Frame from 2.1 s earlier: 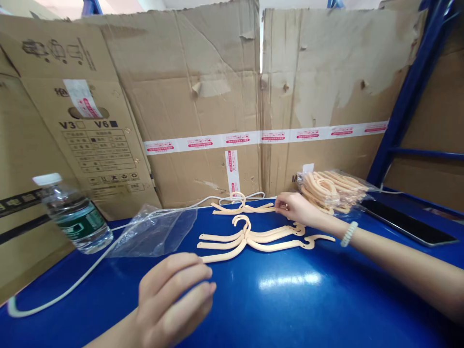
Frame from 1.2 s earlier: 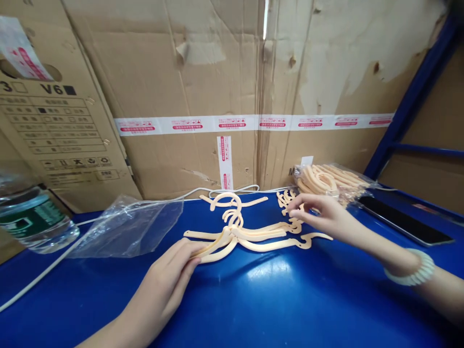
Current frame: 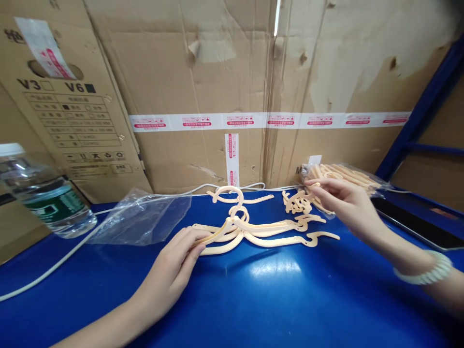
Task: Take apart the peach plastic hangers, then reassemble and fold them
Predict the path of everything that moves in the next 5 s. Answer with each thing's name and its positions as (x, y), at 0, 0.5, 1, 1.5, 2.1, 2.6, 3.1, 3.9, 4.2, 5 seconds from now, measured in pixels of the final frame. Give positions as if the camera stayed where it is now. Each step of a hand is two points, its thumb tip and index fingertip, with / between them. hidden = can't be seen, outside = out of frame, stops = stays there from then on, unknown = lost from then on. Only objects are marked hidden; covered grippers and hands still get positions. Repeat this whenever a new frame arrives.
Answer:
peach plastic hanger: (236, 219) (235, 220) (238, 227) (240, 233) (240, 228) (228, 214) (237, 234) (241, 244) (241, 243) (243, 240)
peach hanger end piece: (310, 189) (290, 198) (300, 204) (297, 207) (304, 206) (312, 195) (312, 225) (311, 239) stops
left hand: (205, 244)/(218, 238) (202, 242)/(215, 239) (203, 243)/(216, 240) (201, 249)/(217, 243) (202, 247)/(217, 243) (203, 246)/(213, 238) (193, 249)/(195, 253) (196, 251)/(204, 255) (199, 250)/(206, 249) (201, 251)/(210, 249)
right hand: (311, 188)/(304, 186) (297, 209)/(298, 208) (291, 220)/(293, 224) (291, 230)/(294, 230) (291, 228)/(296, 228) (298, 207)/(291, 202) (316, 227)/(308, 223) (312, 235)/(317, 237) (316, 231)/(320, 234) (306, 241)/(300, 227)

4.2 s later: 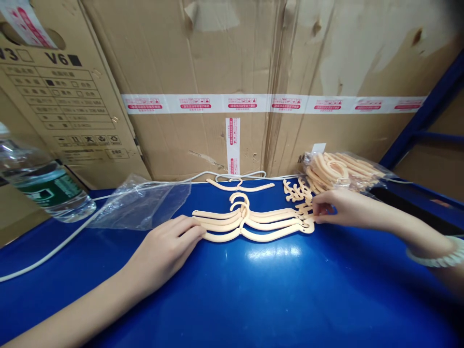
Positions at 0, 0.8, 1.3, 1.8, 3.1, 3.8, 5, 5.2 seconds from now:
peach plastic hanger: (239, 187) (239, 187) (239, 187) (239, 187) (239, 187) (240, 188) (240, 196) (236, 196)
peach hanger end piece: (310, 224) (309, 225) (309, 225) (321, 232) stops
peach hanger end piece: hidden hidden hidden hidden (310, 196) (309, 195) (306, 180) (292, 185)
left hand: (199, 235)/(206, 233) (201, 236)/(210, 234) (203, 236)/(209, 235) (203, 236)/(211, 234) (201, 236)/(210, 234) (212, 195)/(221, 194) (221, 208)/(224, 203) (218, 216)/(228, 205)
right hand: (316, 218)/(320, 221) (306, 228)/(300, 214) (305, 231)/(310, 229) (316, 178)/(320, 187) (312, 197)/(310, 199) (315, 193)/(306, 198) (321, 177)/(315, 176) (315, 180)/(303, 184)

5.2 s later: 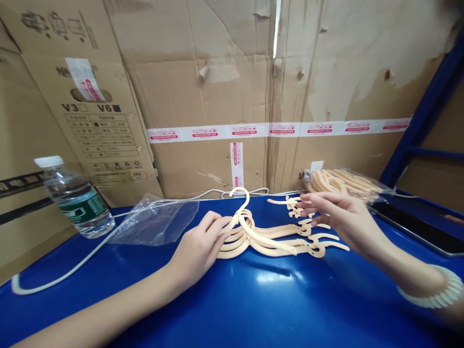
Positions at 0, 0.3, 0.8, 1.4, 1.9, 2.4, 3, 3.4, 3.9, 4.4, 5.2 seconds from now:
peach plastic hanger: (240, 213) (242, 213) (243, 216) (246, 226) stops
peach hanger end piece: (290, 202) (293, 200) (311, 209) (309, 208) (306, 210) (307, 209) (307, 210) (307, 209) (319, 202) (317, 202) (312, 207)
left hand: (224, 232)/(233, 221) (223, 236)/(238, 221) (223, 239)/(237, 224) (222, 237)/(236, 227) (223, 239)/(238, 231) (223, 238)/(236, 228) (223, 237)/(238, 229) (223, 239)/(238, 230) (224, 239)/(240, 227) (220, 241)/(240, 225) (219, 241)/(239, 227)
right hand: (309, 198)/(301, 201) (302, 211)/(298, 204) (295, 217)/(303, 221) (298, 219)/(303, 225) (293, 225)/(301, 226) (296, 221)/(306, 222) (297, 222)/(306, 223) (296, 228)/(304, 224) (295, 219)/(307, 220) (295, 224)/(304, 225) (296, 232)/(305, 231)

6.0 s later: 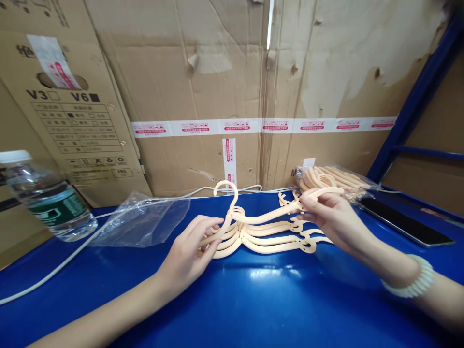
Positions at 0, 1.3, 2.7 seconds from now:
peach plastic hanger: (231, 212) (240, 249) (241, 248)
peach hanger end piece: (317, 193) (315, 245) (321, 243)
left hand: (216, 236)/(224, 223) (219, 267)/(219, 271) (231, 264)/(225, 232)
right hand: (301, 196)/(300, 200) (307, 198)/(289, 198) (259, 267)/(254, 226)

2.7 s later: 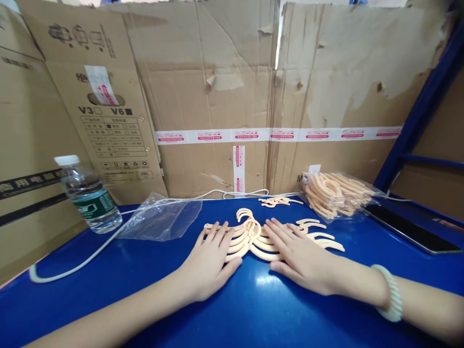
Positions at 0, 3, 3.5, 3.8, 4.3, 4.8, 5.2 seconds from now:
peach plastic hanger: (252, 242) (252, 216) stops
peach plastic hanger: (250, 246) (252, 221) stops
peach plastic hanger: (252, 236) (252, 213) stops
peach plastic hanger: (252, 230) (251, 209) stops
peach plastic hanger: (251, 224) (250, 206) stops
peach hanger end piece: (325, 244) (308, 219) stops
peach hanger end piece: (292, 201) (292, 201) (292, 201) (292, 201) (284, 196) (283, 187) (230, 249)
left hand: (241, 259)/(235, 231) (245, 285)/(266, 258) (246, 284)/(268, 258) (249, 285)/(266, 259) (246, 291)/(268, 260) (245, 295)/(266, 262) (246, 254)/(248, 251)

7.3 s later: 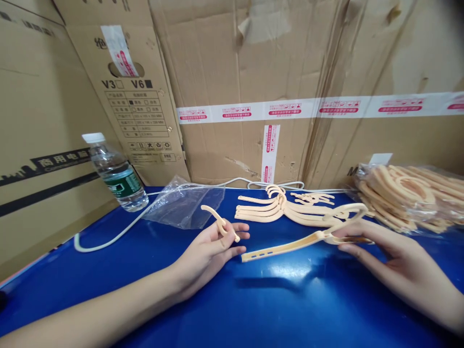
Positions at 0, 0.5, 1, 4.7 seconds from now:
peach plastic hanger: (323, 236) (329, 239) (324, 247) (296, 239)
peach hanger end piece: (220, 221) (224, 225) (225, 226) (216, 257)
left hand: (241, 231)/(233, 234) (246, 237)/(236, 239) (248, 242)/(235, 245) unknown

